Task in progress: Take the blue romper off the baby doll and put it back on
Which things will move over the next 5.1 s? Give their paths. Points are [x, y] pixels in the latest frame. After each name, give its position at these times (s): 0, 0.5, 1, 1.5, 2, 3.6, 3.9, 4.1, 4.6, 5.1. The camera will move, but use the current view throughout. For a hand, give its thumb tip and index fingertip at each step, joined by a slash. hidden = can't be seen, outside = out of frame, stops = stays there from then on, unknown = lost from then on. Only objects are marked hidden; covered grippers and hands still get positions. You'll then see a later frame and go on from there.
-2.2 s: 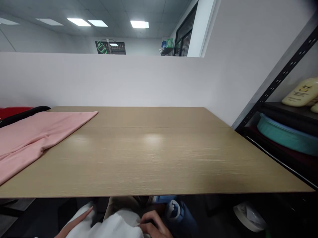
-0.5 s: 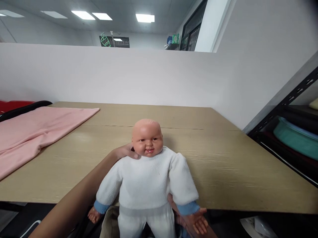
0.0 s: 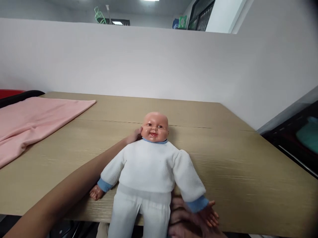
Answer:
baby doll in white outfit: [148, 175] [151, 162] [155, 146] [156, 145] [157, 143] [156, 137] stops
blue fleece romper: hidden hidden hidden hidden hidden hidden hidden hidden [185, 237] outside
left hand: [141, 126]/[155, 132] [145, 119]/[157, 126] [151, 113]/[160, 117] [150, 113]/[154, 114] [154, 111]/[156, 112] [144, 111]/[140, 114] [161, 120]/[157, 122] outside outside outside

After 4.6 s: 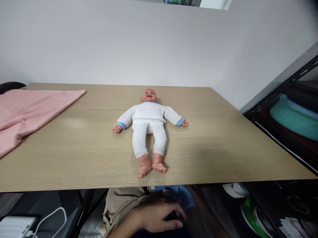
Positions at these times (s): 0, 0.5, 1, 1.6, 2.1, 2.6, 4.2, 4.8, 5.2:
blue fleece romper: [176, 196] [169, 230] [161, 182] [144, 181] [148, 167] [141, 164] [143, 161] [150, 171] [152, 175]
left hand: [184, 233]/[187, 220] outside/[166, 199] [154, 168]/[155, 161] [144, 162]/[140, 155] [143, 173]/[144, 156] [138, 166]/[144, 161] [141, 160]/[138, 145] [136, 168]/[134, 152] [141, 176]/[143, 155]
right hand: [186, 182]/[178, 177] outside [178, 168]/[181, 163] [155, 157]/[164, 154] [153, 157]/[148, 151] [155, 172]/[143, 163] [143, 176]/[133, 158] [152, 163]/[154, 163] unknown

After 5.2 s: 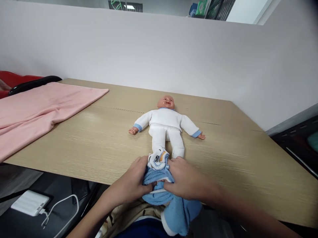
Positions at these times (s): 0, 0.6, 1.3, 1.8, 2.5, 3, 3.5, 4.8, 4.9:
blue fleece romper: [165, 185] [167, 180] [169, 172] [168, 172] [168, 157] [167, 157] [172, 157] [169, 153] [169, 149]
left hand: [153, 183]/[156, 162] [153, 171]/[155, 153] [150, 169]/[154, 151] [151, 168]/[154, 148] [150, 154]/[153, 144] [150, 137]/[147, 137] [176, 143]/[173, 141] [166, 149]/[166, 150] [165, 145]/[167, 149]

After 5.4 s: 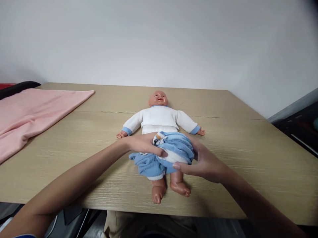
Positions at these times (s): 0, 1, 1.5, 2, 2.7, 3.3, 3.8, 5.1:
blue fleece romper: [164, 154] [176, 176] [176, 176] [174, 169] [171, 161] [167, 153] [164, 139] [164, 142]
left hand: [167, 157]/[168, 151] [175, 174]/[179, 156] [178, 174]/[186, 154] [173, 171]/[185, 152] [184, 170]/[183, 158] [153, 144]/[152, 138] [152, 120]/[152, 124] [153, 124]/[151, 124]
right hand: [173, 165]/[170, 142] [192, 181]/[188, 169] [187, 183]/[190, 175] [189, 180]/[197, 162] [194, 166]/[189, 148] [178, 140]/[180, 137] [172, 119]/[176, 124] [172, 128]/[177, 128]

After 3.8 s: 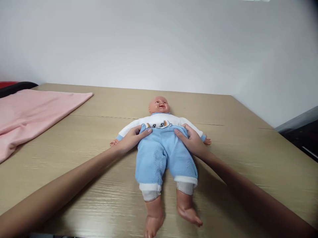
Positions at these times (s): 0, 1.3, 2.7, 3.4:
left hand: [152, 129]/[152, 133] [153, 135]/[151, 134] [145, 127]/[151, 131] [148, 130]/[150, 125]
right hand: [174, 129]/[178, 134] [175, 140]/[179, 140] [185, 130]/[180, 133] [187, 129]/[180, 129]

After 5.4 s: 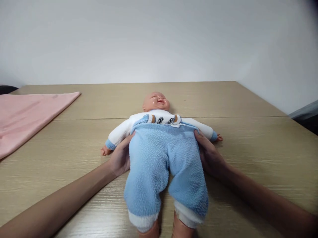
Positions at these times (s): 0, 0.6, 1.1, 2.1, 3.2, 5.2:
baby doll in white outfit: [162, 130] [163, 132] [163, 131] [163, 131] [157, 134] [162, 134]
blue fleece romper: [166, 156] [169, 158] [174, 158] [169, 157] [160, 162] [174, 162]
left hand: [139, 132]/[144, 135] [139, 134]/[143, 133] [138, 132]/[140, 134] [132, 134]/[133, 138] [121, 122]/[124, 125] [142, 110]/[145, 112]
right hand: [193, 130]/[186, 128] [194, 128]/[187, 129] [194, 129]/[193, 128] [132, 131]/[121, 129] [130, 119]/[128, 122] [149, 117]/[154, 116]

